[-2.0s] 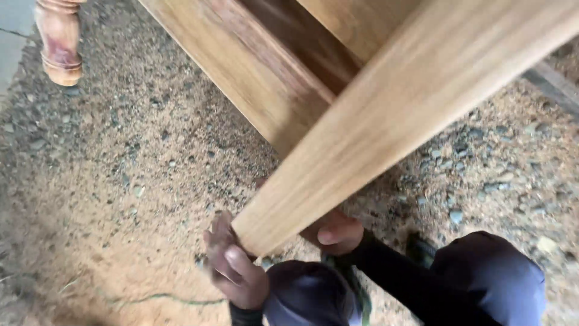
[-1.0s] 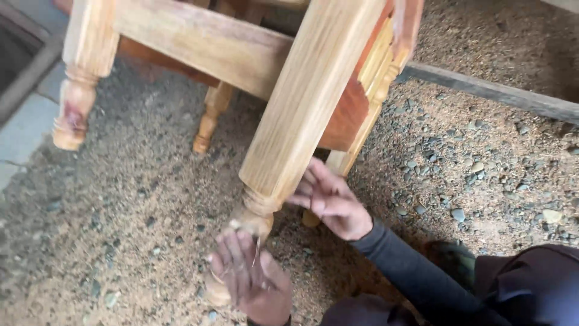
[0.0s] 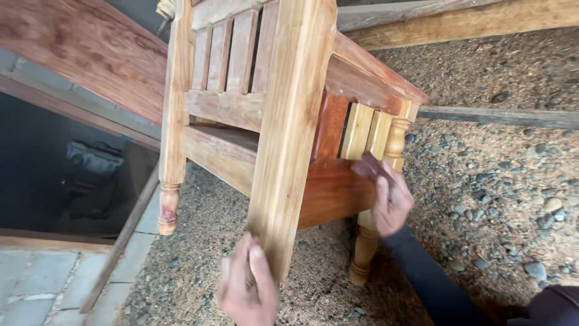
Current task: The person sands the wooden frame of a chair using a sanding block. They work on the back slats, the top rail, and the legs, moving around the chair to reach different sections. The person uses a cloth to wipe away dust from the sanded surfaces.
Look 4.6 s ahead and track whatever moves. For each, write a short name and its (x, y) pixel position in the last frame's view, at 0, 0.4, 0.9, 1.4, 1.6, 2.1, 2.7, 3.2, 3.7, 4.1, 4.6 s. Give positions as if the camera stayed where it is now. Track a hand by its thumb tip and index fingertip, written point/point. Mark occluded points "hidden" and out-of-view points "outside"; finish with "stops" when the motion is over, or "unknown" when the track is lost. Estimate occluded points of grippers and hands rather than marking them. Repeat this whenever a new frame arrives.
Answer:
sanding block (reddish sandpaper around a white pad): (369, 168) (331, 166) (331, 167) (342, 176) (381, 170) (378, 168) (387, 168) (374, 169) (376, 187) (376, 189) (354, 200)
left hand: (263, 247)/(255, 231) (270, 198)/(253, 174) (273, 200)/(251, 179) (273, 205)/(251, 183) (268, 212)/(247, 190) (269, 212)/(245, 191) (269, 213)/(242, 194) (270, 214)/(242, 195) (275, 211)/(248, 190) (274, 215)/(247, 198) (278, 214)/(251, 192)
right hand: (382, 179)/(379, 162) (322, 190)/(321, 171) (329, 190)/(322, 178) (344, 194)/(337, 189) (380, 178)/(371, 170) (375, 175)/(382, 166) (380, 169)/(384, 162) (363, 175)/(361, 169) (368, 193)/(368, 184) (367, 199)/(368, 190) (352, 215)/(352, 201)

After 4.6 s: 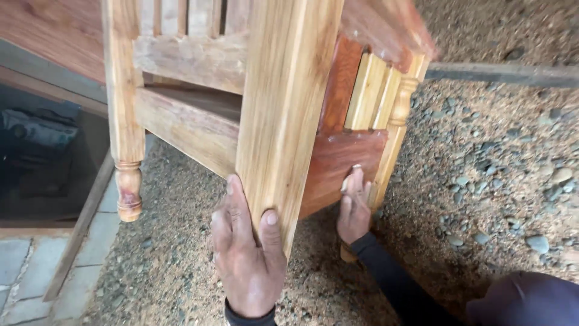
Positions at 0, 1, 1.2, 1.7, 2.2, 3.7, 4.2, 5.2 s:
sanding block (reddish sandpaper around a white pad): (353, 178) (408, 172) (406, 166) (348, 180) (344, 187) (363, 133) (379, 134) (392, 127)
left hand: (269, 212)/(229, 181) (339, 50)/(300, 41) (342, 86)/(319, 57) (254, 243)/(215, 205) (256, 243)/(219, 207) (255, 247)/(211, 214) (260, 236)/(225, 205) (424, 147)/(372, 127)
right hand: (351, 196)/(350, 179) (421, 174)/(409, 165) (416, 171)/(412, 158) (339, 185)/(350, 165) (343, 200)/(353, 181) (370, 153)/(373, 138) (372, 141)/(377, 124) (401, 122)/(376, 128)

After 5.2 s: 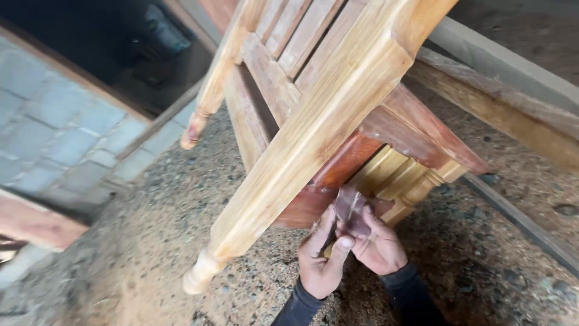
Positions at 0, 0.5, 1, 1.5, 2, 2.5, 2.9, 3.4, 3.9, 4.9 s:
sanding block (reddish sandpaper around a white pad): (353, 211) (317, 188) (330, 183) (323, 187) (339, 175) (354, 163) (360, 152) (371, 144) (350, 171) (347, 162)
left hand: (350, 239)/(331, 205) (320, 195)/(317, 178) (330, 192)/(329, 174) (326, 191)/(321, 176) (338, 187)/(336, 179) (346, 182)/(343, 182) (352, 170)/(348, 166) (363, 151)/(362, 144) (352, 179)/(347, 173) (337, 181)/(339, 158)
right hand: (370, 210)/(351, 202) (409, 168)/(410, 159) (400, 130)/(414, 87) (403, 133)/(414, 99) (404, 131)/(412, 103) stops

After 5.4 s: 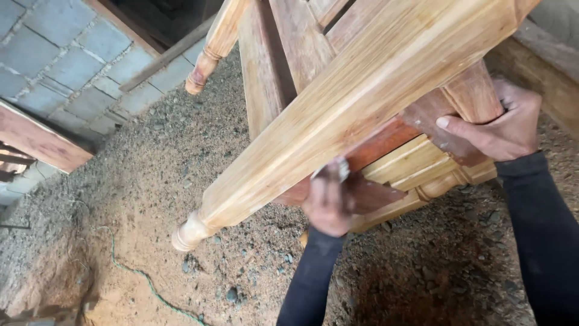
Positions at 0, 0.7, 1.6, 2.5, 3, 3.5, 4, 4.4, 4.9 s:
sanding block (reddish sandpaper around a white pad): (333, 170) (397, 125) (388, 135) (392, 136) (363, 148) (378, 137) (358, 151) (352, 159) (362, 155)
left hand: (339, 178)/(339, 156) (378, 154)/(378, 126) (370, 165)/(368, 135) (386, 154)/(383, 132) (376, 144)/(375, 128) (383, 139)/(381, 138) (378, 151)/(376, 139) (373, 151)/(372, 144) (378, 144)/(377, 142)

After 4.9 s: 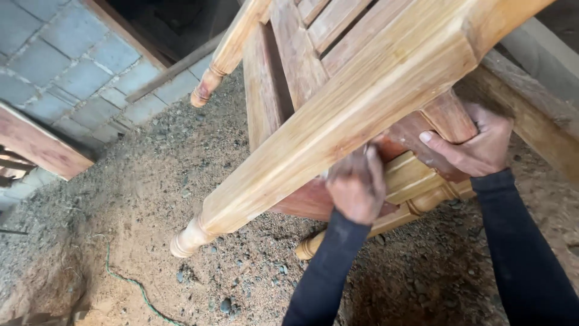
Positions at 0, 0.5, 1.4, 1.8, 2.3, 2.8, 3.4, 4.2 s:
sanding block (reddish sandpaper around a white pad): (353, 158) (352, 152) (369, 152) (368, 143) (382, 137) (349, 151) (356, 146) (365, 221)
left hand: (367, 148)/(367, 147) (363, 149)/(362, 142) (401, 128)/(388, 113) (405, 133)/(393, 118) (395, 140)/(389, 121) (365, 151)/(362, 138) (369, 148)/(366, 137) (336, 207)/(349, 215)
right hand: (431, 128)/(447, 111) (430, 127)/(445, 109) (430, 128)/(445, 105) (431, 129)/(447, 97) (433, 126)/(447, 102) (433, 122)/(448, 94) (430, 126)/(449, 112) (381, 242)/(371, 219)

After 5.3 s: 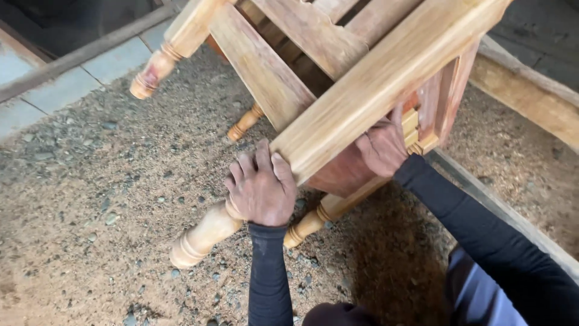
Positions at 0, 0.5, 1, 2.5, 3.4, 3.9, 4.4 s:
sanding block (reddish sandpaper around a white pad): (376, 129) (373, 140) (413, 111) (424, 106) (373, 141) (368, 141) hidden
right hand: (359, 140)/(358, 141) (367, 139)/(358, 142) (409, 138)/(401, 125) (418, 134)/(409, 114) (376, 136)/(363, 128) (377, 145)/(370, 125) (383, 136)/(396, 138)

